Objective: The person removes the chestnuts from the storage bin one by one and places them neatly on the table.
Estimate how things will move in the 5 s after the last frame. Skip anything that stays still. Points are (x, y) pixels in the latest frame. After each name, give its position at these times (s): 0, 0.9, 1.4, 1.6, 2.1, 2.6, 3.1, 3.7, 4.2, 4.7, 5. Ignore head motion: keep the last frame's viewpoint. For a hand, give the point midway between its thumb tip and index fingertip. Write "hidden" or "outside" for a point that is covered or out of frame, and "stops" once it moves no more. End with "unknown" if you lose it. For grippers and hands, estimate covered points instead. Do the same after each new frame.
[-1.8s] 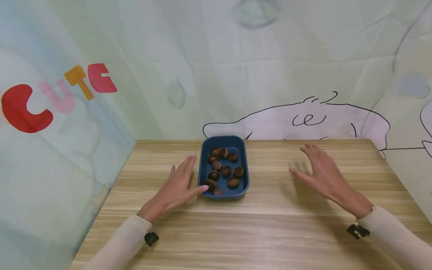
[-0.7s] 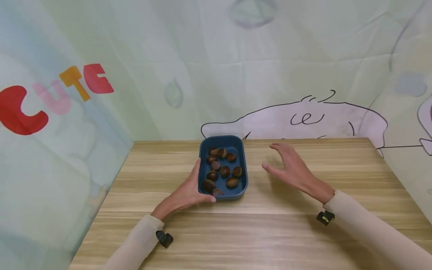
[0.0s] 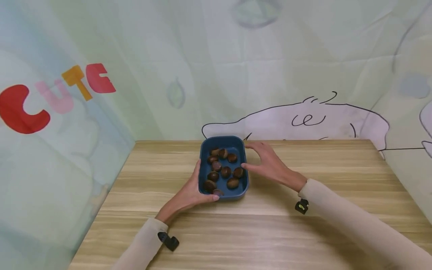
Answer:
brown chestnut: (232, 158) (232, 158) (231, 159) (231, 157) (241, 150) (262, 151) (271, 158) (271, 161) stops
right hand: (235, 154) (222, 158) (224, 159) (223, 157) (231, 150) (253, 151) (262, 159) (260, 159) (249, 155) (232, 161) (223, 166)

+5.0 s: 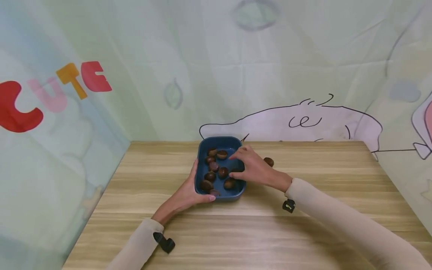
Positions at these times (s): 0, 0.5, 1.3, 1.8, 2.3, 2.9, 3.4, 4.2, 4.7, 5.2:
brown chestnut: (223, 173) (222, 172) (229, 162) (253, 156) (271, 158) (280, 160) stops
right hand: (221, 167) (214, 172) (220, 163) (241, 158) (260, 157) (269, 160) (268, 156) (235, 161) (223, 170) (223, 173)

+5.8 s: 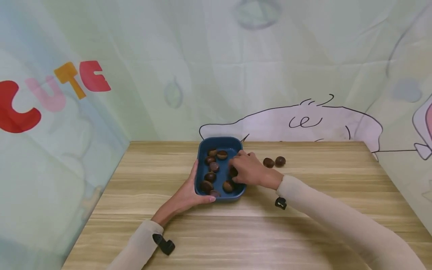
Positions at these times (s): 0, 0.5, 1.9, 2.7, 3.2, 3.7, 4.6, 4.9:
brown chestnut: (234, 172) (243, 167) (296, 161) stops
right hand: (223, 175) (231, 168) (284, 160) (286, 163) (274, 158) (249, 165) (229, 176) (226, 179)

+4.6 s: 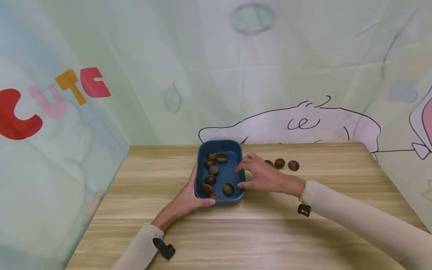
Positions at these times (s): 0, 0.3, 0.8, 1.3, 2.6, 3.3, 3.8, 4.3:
brown chestnut: (228, 189) (228, 189) (228, 189) (228, 189) (266, 175) (294, 165) (308, 164) (308, 165)
right hand: (229, 179) (225, 182) (220, 188) (218, 189) (255, 174) (286, 164) (296, 164) (297, 164)

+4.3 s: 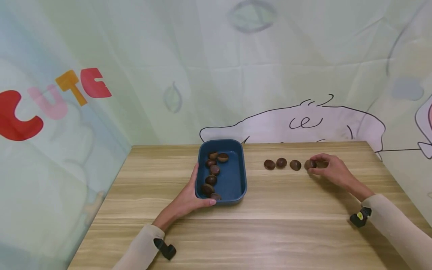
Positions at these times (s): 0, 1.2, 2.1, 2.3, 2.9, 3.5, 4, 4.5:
brown chestnut: (208, 189) (208, 189) (208, 189) (208, 189) (208, 189) (208, 189) (208, 188) (214, 178)
right hand: (299, 164) (265, 162) (232, 172) (227, 173) (210, 181) (202, 187) (200, 188) (208, 178)

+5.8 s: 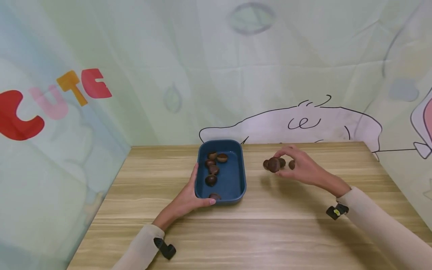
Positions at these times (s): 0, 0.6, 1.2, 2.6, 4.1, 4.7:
brown chestnut: (273, 165) (294, 165) (312, 165) (322, 167) hidden (321, 167)
right hand: (267, 166) (286, 166) (303, 166) (313, 167) (279, 161) (259, 165)

